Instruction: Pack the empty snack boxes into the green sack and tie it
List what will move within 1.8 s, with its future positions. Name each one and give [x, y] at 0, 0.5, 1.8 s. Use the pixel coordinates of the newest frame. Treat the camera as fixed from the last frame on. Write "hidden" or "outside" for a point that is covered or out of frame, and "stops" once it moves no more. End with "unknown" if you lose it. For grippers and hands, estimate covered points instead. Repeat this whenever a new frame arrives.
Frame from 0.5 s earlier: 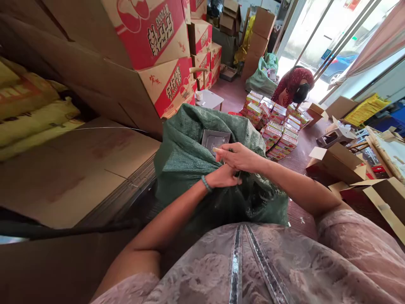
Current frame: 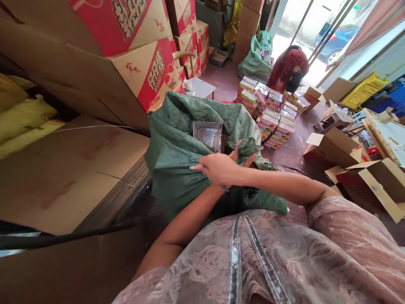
green woven sack: [213, 164] [218, 162] [236, 161]

